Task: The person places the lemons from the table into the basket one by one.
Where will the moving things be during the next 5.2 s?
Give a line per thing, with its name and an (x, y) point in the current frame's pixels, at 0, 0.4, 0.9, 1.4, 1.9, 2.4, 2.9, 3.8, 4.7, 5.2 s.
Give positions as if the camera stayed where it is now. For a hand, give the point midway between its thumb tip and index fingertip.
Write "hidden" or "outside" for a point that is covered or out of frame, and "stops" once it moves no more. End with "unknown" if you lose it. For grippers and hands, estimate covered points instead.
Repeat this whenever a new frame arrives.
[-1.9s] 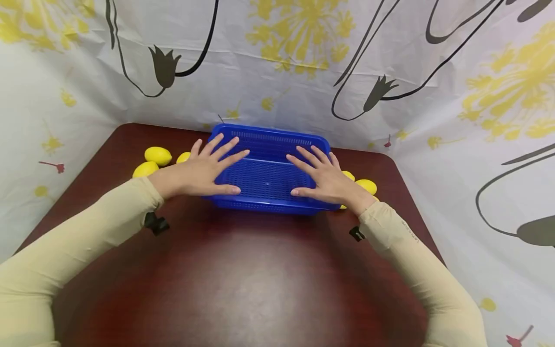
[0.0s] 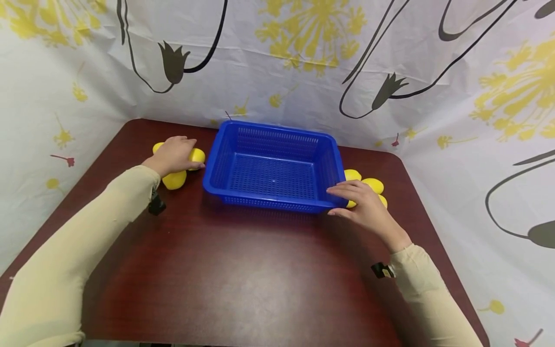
yellow lemon: (195, 158) (196, 158) (196, 158) (199, 155) (202, 138) (213, 127) (221, 124) (270, 122) (314, 133) (319, 147)
left hand: (204, 153) (204, 157) (203, 158) (205, 155) (206, 139) (217, 129) (225, 127) (271, 125) (320, 135) (323, 149)

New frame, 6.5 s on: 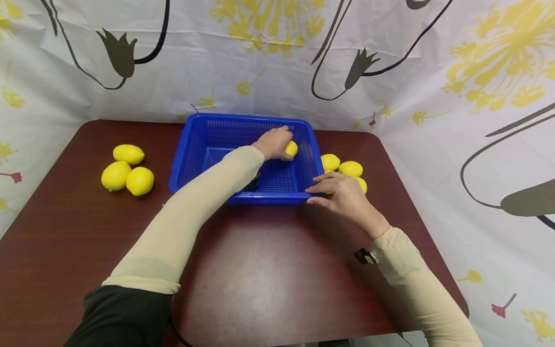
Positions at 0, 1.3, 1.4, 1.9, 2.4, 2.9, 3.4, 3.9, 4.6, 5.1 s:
left hand: (296, 151) (274, 111) (266, 109) (221, 102) (189, 117) (164, 131) (150, 166) (153, 178) stops

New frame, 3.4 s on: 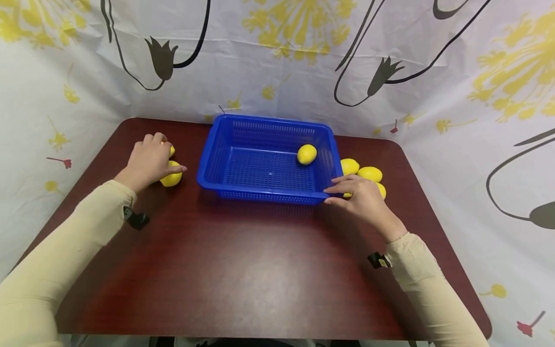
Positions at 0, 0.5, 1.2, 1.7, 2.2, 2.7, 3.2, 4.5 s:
yellow lemon: (171, 173) (173, 171) (178, 171) (179, 171) (177, 140) (193, 126) (223, 113) (288, 122)
left hand: (182, 161) (184, 172) (183, 173) (183, 172) (182, 143) (198, 128) (227, 118) (292, 128)

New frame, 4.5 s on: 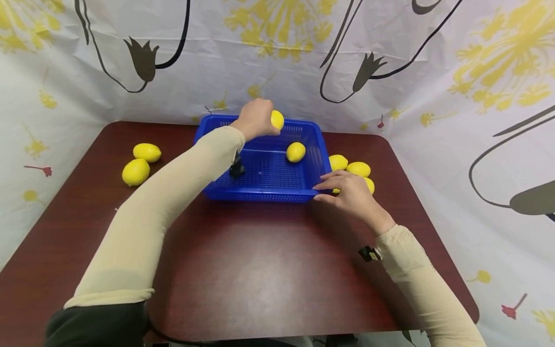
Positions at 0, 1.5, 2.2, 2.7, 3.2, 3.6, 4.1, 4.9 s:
yellow lemon: (275, 120) (283, 143) (280, 150) stops
left hand: (279, 127) (288, 147) (288, 154) (288, 154) (287, 146) (281, 126) (245, 114) (176, 121)

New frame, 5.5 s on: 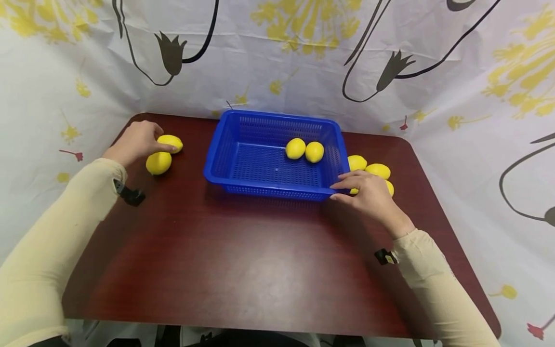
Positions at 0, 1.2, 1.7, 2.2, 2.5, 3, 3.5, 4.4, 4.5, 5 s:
yellow lemon: (159, 162) (159, 160) (160, 161) (165, 146) (167, 134) (187, 120) (216, 113) (260, 117) (265, 119) (277, 132)
left hand: (174, 141) (167, 166) (167, 167) (170, 152) (173, 142) (191, 128) (221, 121) (264, 125) (269, 126) (282, 138)

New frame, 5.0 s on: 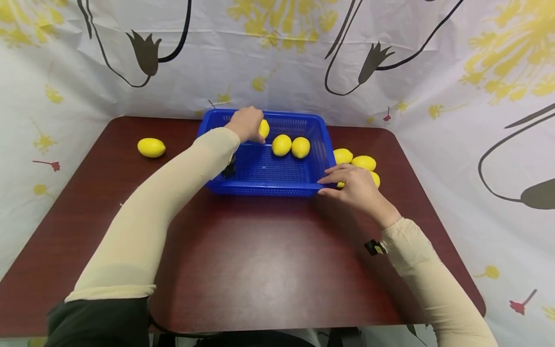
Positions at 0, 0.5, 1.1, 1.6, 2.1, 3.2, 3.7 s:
yellow lemon: (261, 129) (264, 135) (265, 140) (265, 141) (265, 143) stops
left hand: (266, 135) (269, 141) (271, 144) (270, 147) (270, 149) (266, 131) unknown

